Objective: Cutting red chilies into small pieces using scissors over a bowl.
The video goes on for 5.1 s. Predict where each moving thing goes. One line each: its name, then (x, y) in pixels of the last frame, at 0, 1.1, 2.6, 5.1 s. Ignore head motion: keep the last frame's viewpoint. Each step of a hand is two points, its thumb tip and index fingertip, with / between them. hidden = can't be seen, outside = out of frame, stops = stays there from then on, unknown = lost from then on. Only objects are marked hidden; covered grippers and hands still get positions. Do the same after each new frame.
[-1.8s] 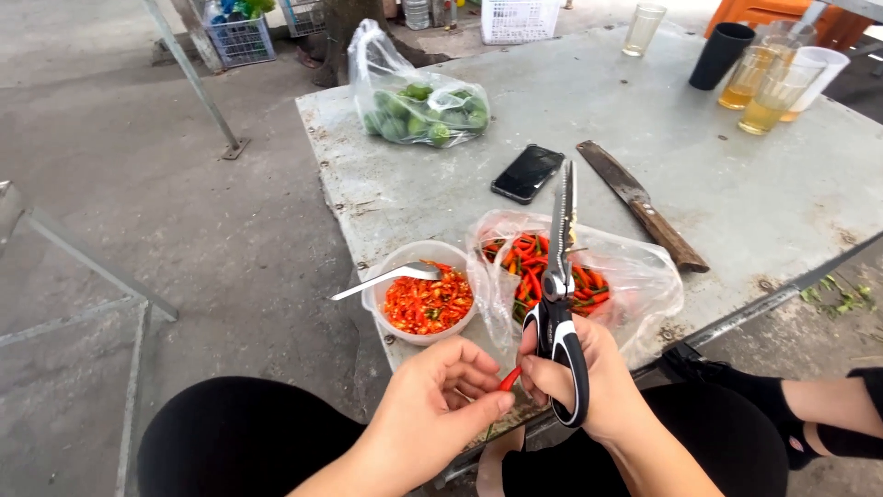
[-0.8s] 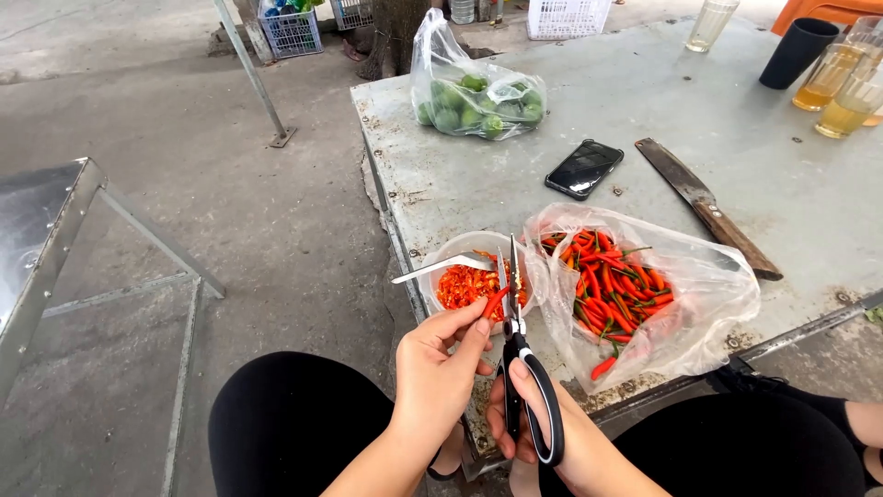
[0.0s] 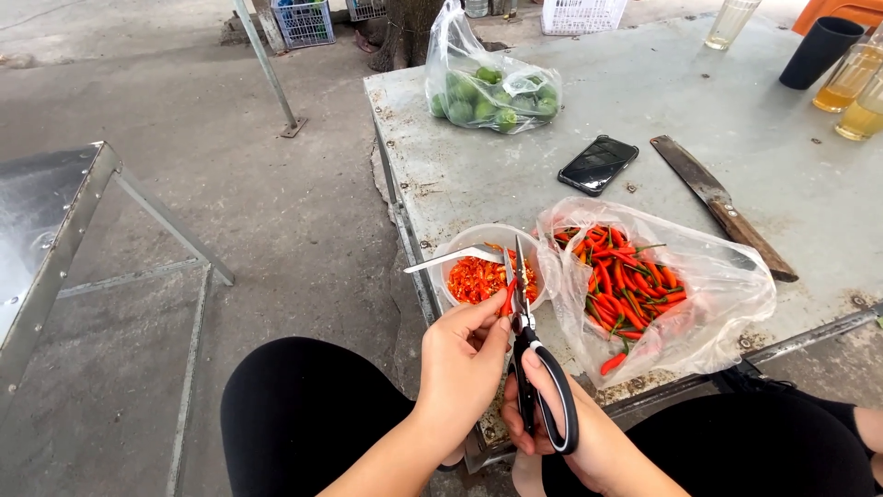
left hand: (504, 323)/(512, 294) (502, 318)/(511, 291) (500, 304)/(510, 289) (507, 289)/(509, 283)

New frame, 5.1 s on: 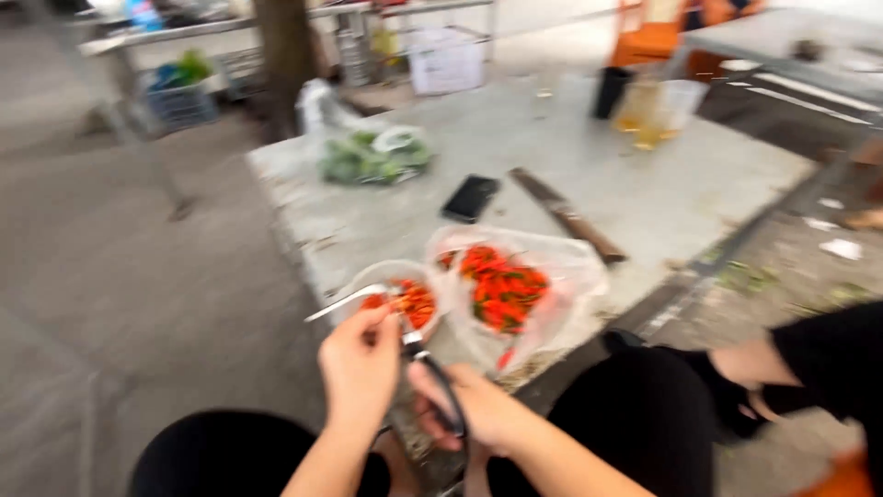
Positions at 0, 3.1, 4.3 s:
left hand: (394, 318)/(396, 312) (377, 328)/(384, 327) (371, 323)/(378, 323)

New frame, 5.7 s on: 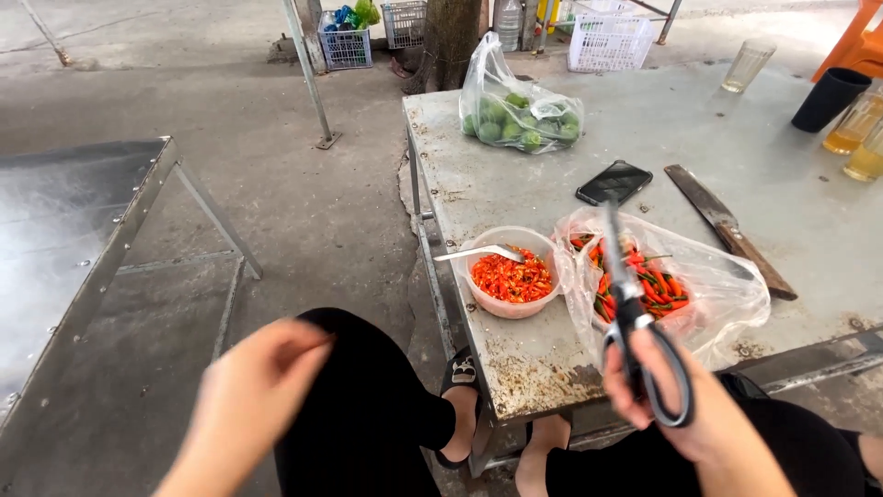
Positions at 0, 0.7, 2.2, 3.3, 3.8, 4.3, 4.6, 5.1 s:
black and white kitchen scissors: (625, 301) (727, 285) (689, 279) (549, 312) (541, 315) stops
small bunch of red chilies: hidden hidden (610, 294) (513, 264) (513, 273) stops
left hand: (320, 353)/(323, 351) (363, 353)/(372, 340) (588, 293)/(585, 288) (506, 278)/(506, 266) (507, 282)/(512, 285) (504, 282)/(507, 283) (507, 288)/(510, 272) (508, 287)/(516, 282)
right hand: (630, 336)/(608, 373) (693, 300)/(681, 332) (637, 304)/(634, 314) (547, 335)/(532, 371) (536, 342)/(535, 376) (537, 336)/(531, 380) (536, 338)/(533, 386) (535, 343)/(540, 381)

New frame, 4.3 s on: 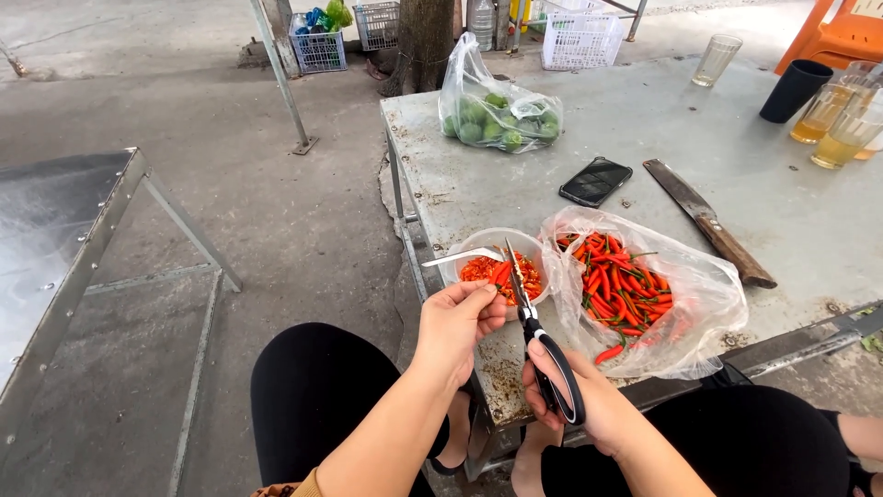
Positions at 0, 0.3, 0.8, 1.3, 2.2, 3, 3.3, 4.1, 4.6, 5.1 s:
left hand: (494, 286)/(497, 287) (497, 292)/(499, 275) (498, 291)/(506, 285) (499, 289)/(507, 289) (503, 291)/(510, 285) (503, 291)/(514, 289) (507, 292)/(516, 292) (505, 290)/(516, 289) (506, 287)/(511, 282) (505, 286)/(513, 279)
right hand: (530, 340)/(526, 384) (529, 342)/(528, 391) (528, 347)/(535, 385) (524, 345)/(537, 386) (527, 341)/(528, 386) (529, 342)/(532, 391) (533, 345)/(544, 390) (533, 342)/(536, 389) (529, 343)/(538, 388) (534, 340)/(534, 395)

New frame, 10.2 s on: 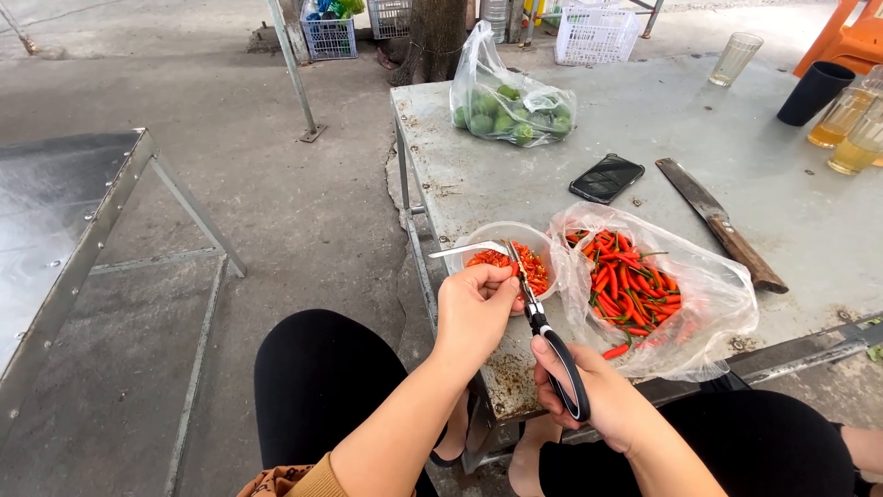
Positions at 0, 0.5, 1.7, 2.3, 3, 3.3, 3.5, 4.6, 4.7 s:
black and white kitchen scissors: (535, 315) (544, 313) (535, 315) (536, 315) (536, 316) (545, 315) (545, 318) (550, 316) (556, 318)
right hand: (533, 338)/(541, 382) (544, 337)/(540, 380) (532, 340)/(540, 382) (538, 339)/(534, 383) (533, 338)/(544, 386) (545, 338)/(543, 386) (543, 342)/(547, 384) (550, 343)/(558, 387) (555, 342)/(570, 397)

